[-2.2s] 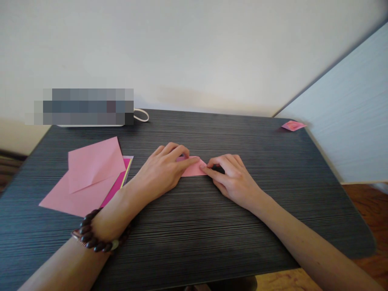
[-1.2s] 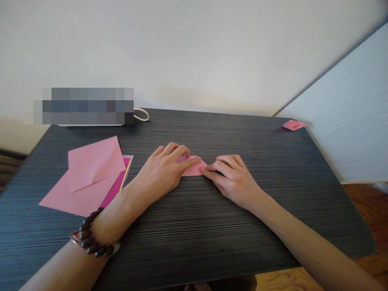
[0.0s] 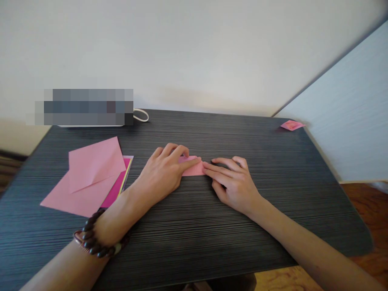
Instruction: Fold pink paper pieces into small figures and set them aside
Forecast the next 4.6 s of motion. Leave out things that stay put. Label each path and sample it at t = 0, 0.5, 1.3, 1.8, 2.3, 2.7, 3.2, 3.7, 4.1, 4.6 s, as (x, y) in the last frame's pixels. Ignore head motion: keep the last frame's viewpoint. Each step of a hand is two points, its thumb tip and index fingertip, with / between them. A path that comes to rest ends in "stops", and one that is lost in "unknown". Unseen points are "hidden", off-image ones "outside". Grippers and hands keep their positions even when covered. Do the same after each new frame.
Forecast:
folded pink origami paper: (194, 167) (195, 167) (204, 168) (202, 158) (204, 160) (203, 174) (206, 164) (201, 156) stops
left hand: (184, 166)/(200, 159) (184, 166)/(199, 159) (193, 174)/(202, 166) (197, 174)/(202, 163) (198, 175)/(204, 164) (195, 175)/(206, 167) (202, 184)/(205, 161) (201, 177)/(204, 163) (200, 171)/(202, 170) (199, 171)/(205, 163)
right hand: (213, 178)/(202, 172) (221, 183)/(212, 175) (209, 173)/(208, 153) (209, 175)/(206, 172) (208, 173)/(205, 164) (208, 172)/(203, 160) (205, 181)/(203, 157) (210, 170)/(206, 169) (210, 173)/(207, 171) (211, 166)/(213, 169)

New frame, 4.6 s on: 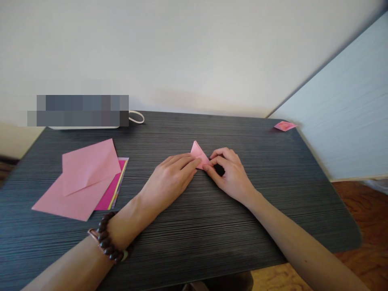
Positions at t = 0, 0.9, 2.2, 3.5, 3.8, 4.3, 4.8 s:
left hand: (195, 171)/(201, 164) (190, 176)/(202, 168) stops
right hand: (206, 167)/(209, 169) (210, 164)/(213, 169) (213, 165)/(215, 164) (218, 167)/(217, 162) (214, 167)/(216, 163) (216, 168)/(216, 161) (219, 167)/(216, 160)

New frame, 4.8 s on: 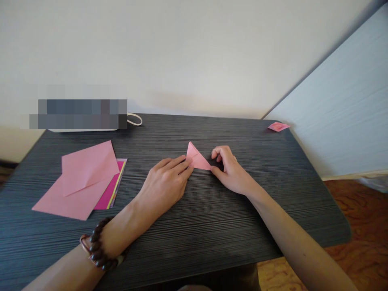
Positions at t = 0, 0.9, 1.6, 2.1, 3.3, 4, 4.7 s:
folded pink origami paper: (196, 158) (195, 167) (193, 175) stops
left hand: (185, 177)/(195, 170) (187, 167)/(191, 158) (190, 168)/(192, 164) (187, 170)/(188, 170) (174, 184)/(183, 177) (178, 186)/(188, 177) (173, 184)/(179, 177)
right hand: (215, 167)/(212, 160) (203, 167)/(204, 161) (200, 170)/(199, 167) (204, 171)/(199, 169) (208, 180)/(200, 173) (204, 178)/(195, 170) (207, 178)/(201, 176)

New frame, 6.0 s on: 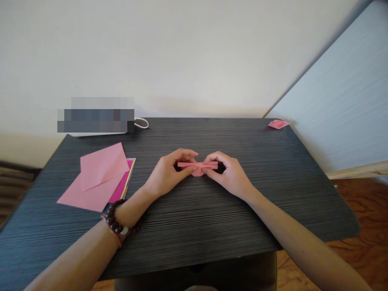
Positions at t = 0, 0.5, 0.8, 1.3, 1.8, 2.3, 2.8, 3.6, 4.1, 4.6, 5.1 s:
left hand: (195, 167)/(198, 156) (193, 163)/(195, 162) (189, 167)/(194, 167) (185, 171)/(190, 171) (185, 169)/(185, 170) (186, 170)/(182, 172) (186, 168)/(185, 170) (188, 170)/(198, 167) (193, 169)/(197, 168) (187, 168)/(198, 166) (180, 170)/(204, 172)
right hand: (206, 169)/(205, 165) (206, 167)/(204, 165) (208, 168)/(204, 170) (209, 171)/(206, 170) (210, 166)/(212, 168) (211, 165)/(213, 168) (211, 164)/(213, 168) (211, 165)/(214, 169) (212, 165)/(213, 165) (215, 164)/(212, 164) (215, 165)/(212, 163)

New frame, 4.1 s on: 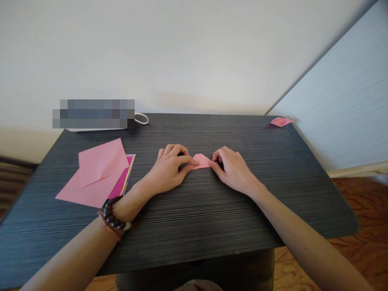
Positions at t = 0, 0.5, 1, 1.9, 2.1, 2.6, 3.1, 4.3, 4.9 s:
left hand: (193, 166)/(197, 165) (188, 165)/(199, 163) (181, 167)/(205, 169) (181, 167)/(201, 170) (183, 167)/(199, 170) (184, 168)/(200, 170) (183, 168)/(196, 171) (191, 163)/(191, 161) (190, 163)/(194, 152)

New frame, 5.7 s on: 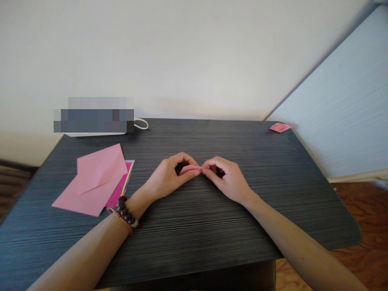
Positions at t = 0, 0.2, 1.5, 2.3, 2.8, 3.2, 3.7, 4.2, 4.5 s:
left hand: (199, 172)/(195, 167) (196, 165)/(193, 161) (202, 175)/(201, 169) (200, 170)/(199, 166) (201, 176)/(204, 171) (200, 171)/(199, 170) (199, 172)/(202, 171) (198, 173)/(200, 172) (200, 172)/(200, 165)
right hand: (204, 170)/(202, 171) (209, 166)/(209, 162) (205, 173)/(204, 171) (207, 176)/(209, 168) (207, 176)/(206, 166) (210, 173)/(207, 168) (208, 173)/(207, 170) (207, 173)/(207, 171) (207, 173)/(210, 162)

